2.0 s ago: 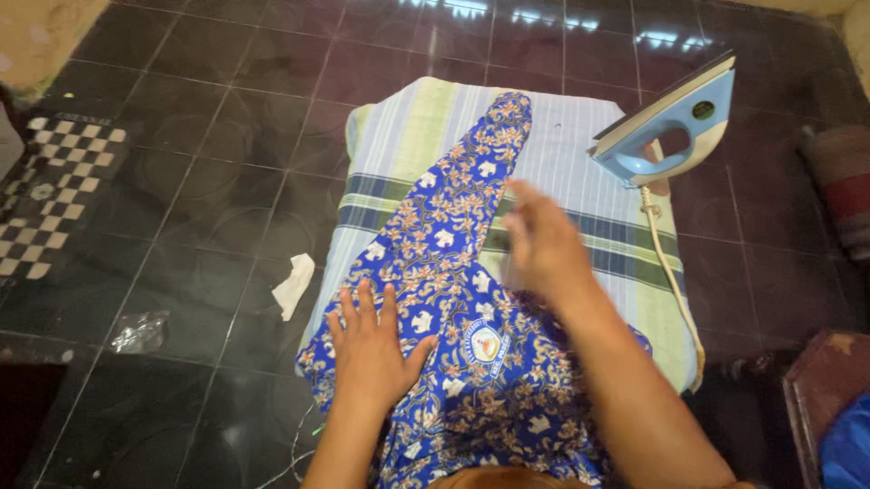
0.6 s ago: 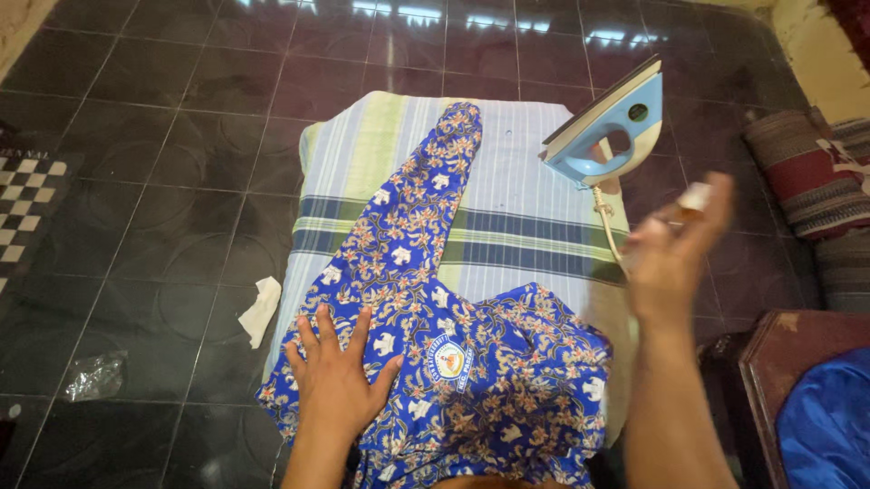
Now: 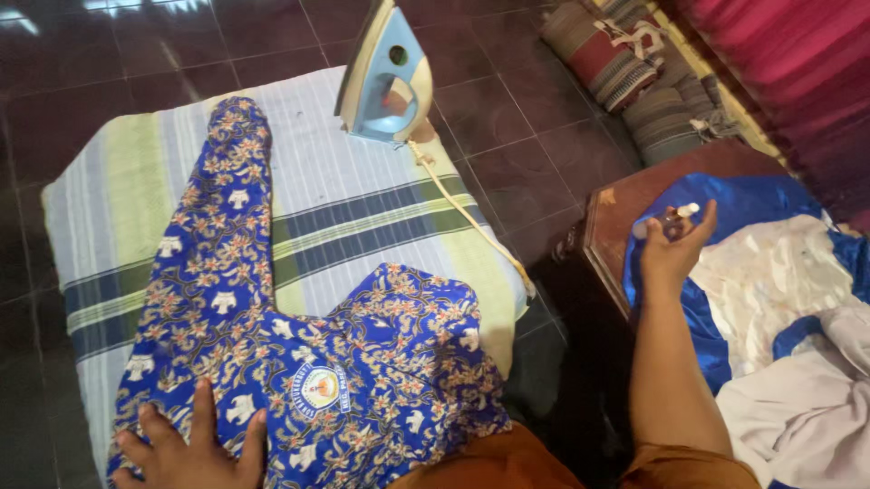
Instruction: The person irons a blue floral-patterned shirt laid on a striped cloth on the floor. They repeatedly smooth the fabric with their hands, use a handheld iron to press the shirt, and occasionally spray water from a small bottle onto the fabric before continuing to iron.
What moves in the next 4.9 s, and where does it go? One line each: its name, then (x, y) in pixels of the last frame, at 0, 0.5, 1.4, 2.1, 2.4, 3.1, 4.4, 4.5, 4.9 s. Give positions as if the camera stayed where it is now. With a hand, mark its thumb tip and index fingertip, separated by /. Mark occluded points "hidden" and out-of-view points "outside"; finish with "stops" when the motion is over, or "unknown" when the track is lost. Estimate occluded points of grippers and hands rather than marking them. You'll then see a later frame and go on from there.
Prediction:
blue and white iron: (386, 82) (386, 82) (313, 121) (118, 347) (116, 360) (112, 364) (110, 368) (108, 372) (122, 352)
small spray bottle: (667, 220) (632, 197) (589, 273) hidden hidden hidden hidden hidden hidden
left hand: (260, 416)/(200, 385) (249, 432)/(201, 401) (248, 422)/(157, 401) (230, 435)/(163, 400) (189, 442)/(151, 429) (163, 439)/(92, 437) (175, 436)/(88, 439) stops
right hand: (650, 224)/(710, 205) (605, 209)/(670, 182) (338, 113)/(359, 98) (154, 336)/(155, 290) (159, 355)/(155, 309) (164, 358)/(158, 314) (147, 370)/(132, 325) (147, 373)/(132, 327) (151, 359)/(139, 312)

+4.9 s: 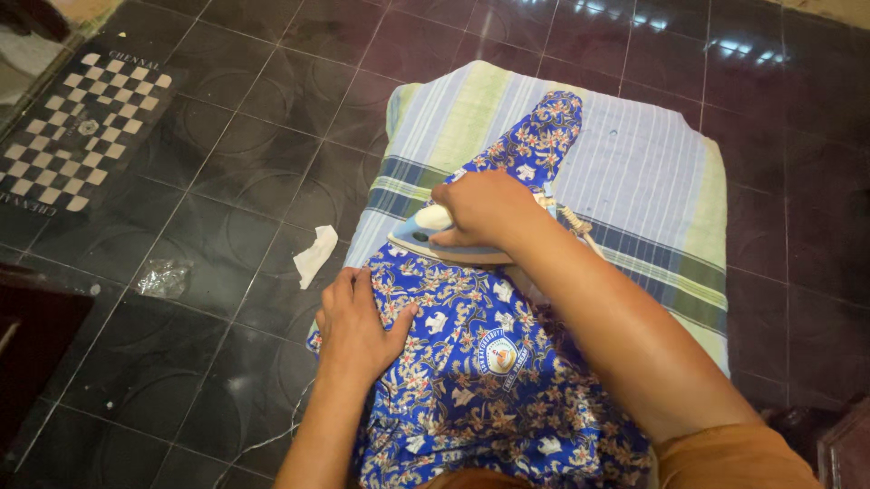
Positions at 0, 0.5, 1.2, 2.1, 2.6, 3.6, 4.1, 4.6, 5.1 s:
blue and white iron: (451, 235) (464, 228) (470, 235) (476, 238) (499, 207) (516, 191) (537, 181) (472, 221) (551, 229)
left hand: (413, 311)/(365, 269) (414, 302)/(376, 275) (420, 287)/(380, 256) (419, 289)/(378, 260) (414, 297)/(376, 255) stops
right hand: (436, 247)/(446, 207) (448, 238)/(455, 198) (459, 247)/(460, 214) (464, 250)/(474, 214) (479, 205)/(493, 167) (494, 184)/(513, 158) (513, 173)/(529, 144) (457, 230)/(468, 190) (531, 229)/(542, 191)

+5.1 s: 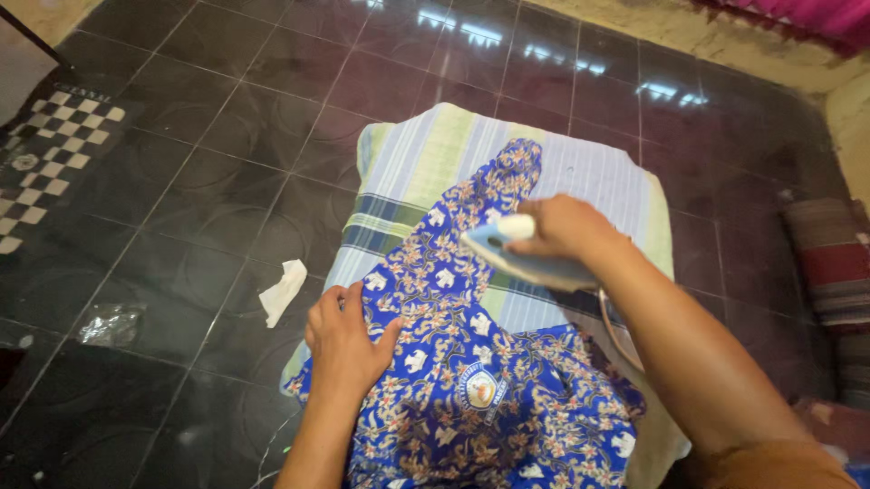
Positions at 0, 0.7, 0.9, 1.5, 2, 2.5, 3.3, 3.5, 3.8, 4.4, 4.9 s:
blue and white iron: (527, 253) (675, 202) (695, 209) (694, 214) (693, 213) (679, 191) (524, 216) (535, 200) (534, 201) (549, 196) (564, 199)
blue floral shirt: (457, 364) (457, 364) (457, 364) (458, 343) (457, 347) (467, 357) stops
left hand: (400, 325)/(355, 282) (401, 315)/(365, 277) (447, 241)/(432, 214) (515, 151)/(498, 144) (544, 145)/(523, 135) (524, 169)/(516, 153) (467, 354)/(405, 273) stops
right hand: (509, 253)/(518, 217) (693, 199)/(706, 203) (719, 213)/(726, 210) (702, 226)/(713, 218) (707, 226)/(711, 218) (682, 200)/(701, 197) (508, 209)/(522, 184) (516, 185)/(535, 162) (520, 191)/(534, 168) (530, 177)/(551, 158) (547, 182)/(567, 163)

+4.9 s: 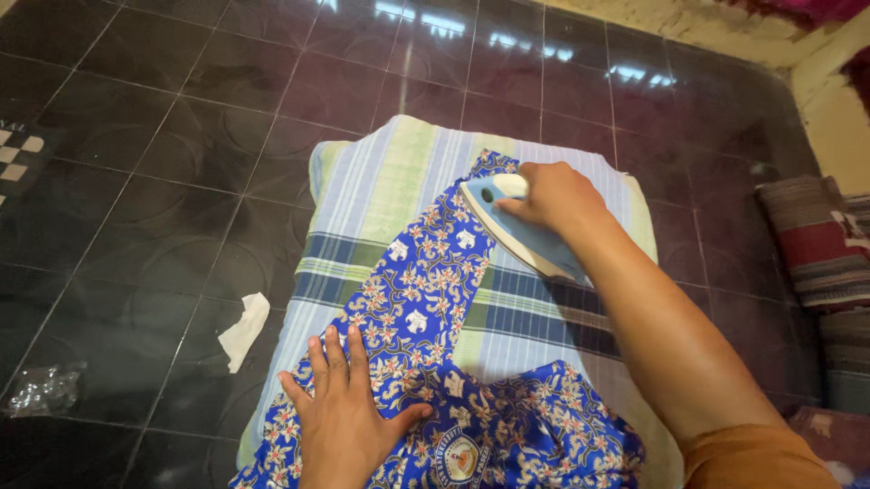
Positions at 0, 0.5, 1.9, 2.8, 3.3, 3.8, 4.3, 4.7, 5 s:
blue and white iron: (519, 224) (541, 189) (525, 184) (525, 184) (474, 275) (489, 239) (472, 266) (489, 228) (485, 231)
left hand: (428, 411)/(347, 324) (430, 407)/(349, 323) (429, 412)/(349, 325) (432, 409)/(352, 324) (431, 393)/(340, 319) stops
right hand: (499, 208)/(519, 185) (524, 167)/(551, 153) (509, 169)/(529, 149) (507, 160)/(529, 147) (465, 279)/(471, 240) (466, 225)/(485, 197) (461, 270)/(472, 237) (468, 213)/(489, 180) (461, 222)/(476, 192)

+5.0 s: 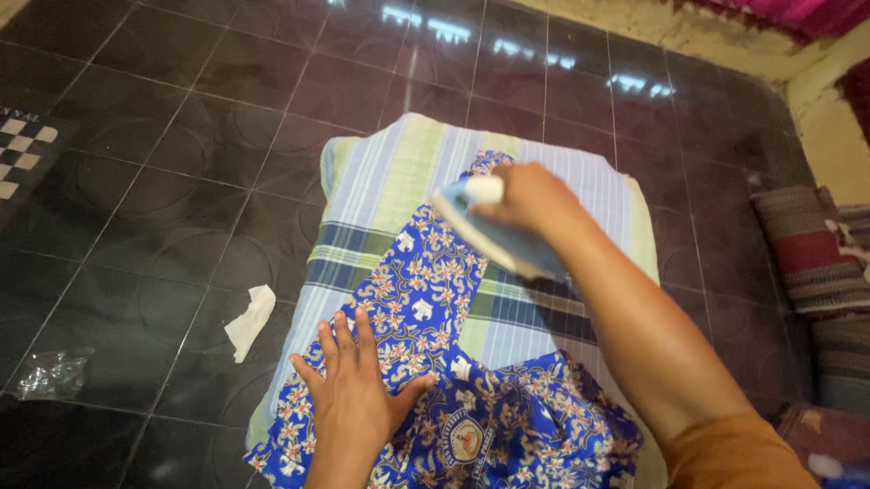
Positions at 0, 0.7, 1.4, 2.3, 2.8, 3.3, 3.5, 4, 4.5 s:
blue and white iron: (495, 225) (474, 244) (444, 263) (383, 322) (401, 311) (435, 300) stops
left hand: (434, 378)/(354, 306) (422, 365)/(347, 302) (368, 346)/(294, 309) (253, 377)/(248, 323) (273, 366)/(263, 319) (266, 372)/(267, 316) (258, 369)/(249, 319) (258, 352)/(251, 313) (269, 344)/(263, 313)
right hand: (473, 214)/(488, 187) (455, 236)/(468, 201) (431, 271)/(433, 236) (382, 338)/(373, 301) (394, 326)/(393, 290) (805, 344)/(770, 331) (719, 431)/(687, 415) (640, 453)/(657, 438) (664, 484)/(673, 486)

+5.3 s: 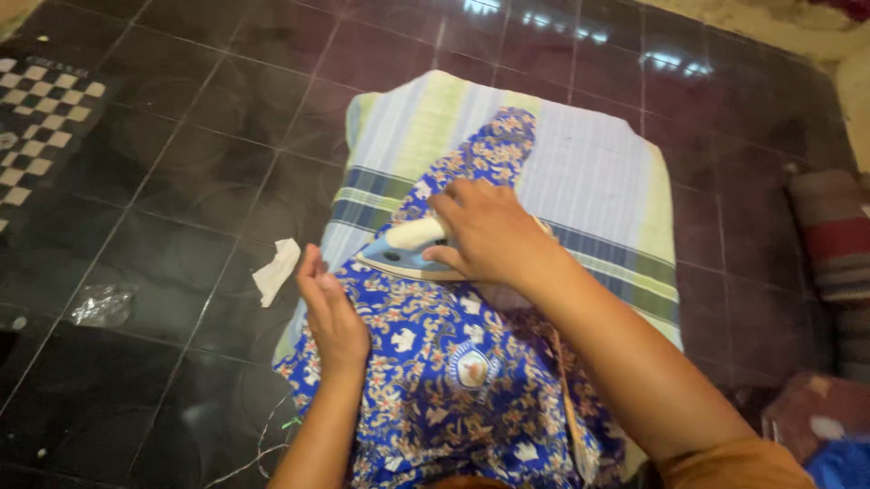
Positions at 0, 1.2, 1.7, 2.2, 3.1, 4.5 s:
blue and white iron: (424, 250) (426, 253) (403, 257) (441, 221) (461, 215) (532, 174)
left hand: (326, 275)/(313, 247) (295, 289)/(291, 254) (292, 290)/(291, 256) (374, 279)/(356, 256) (397, 289)/(369, 263) (403, 293)/(367, 263)
right hand: (423, 255)/(430, 205) (413, 260)/(428, 231) (390, 262)/(407, 230) (423, 216)/(447, 190) (450, 214)/(466, 184) (513, 147)/(547, 138)

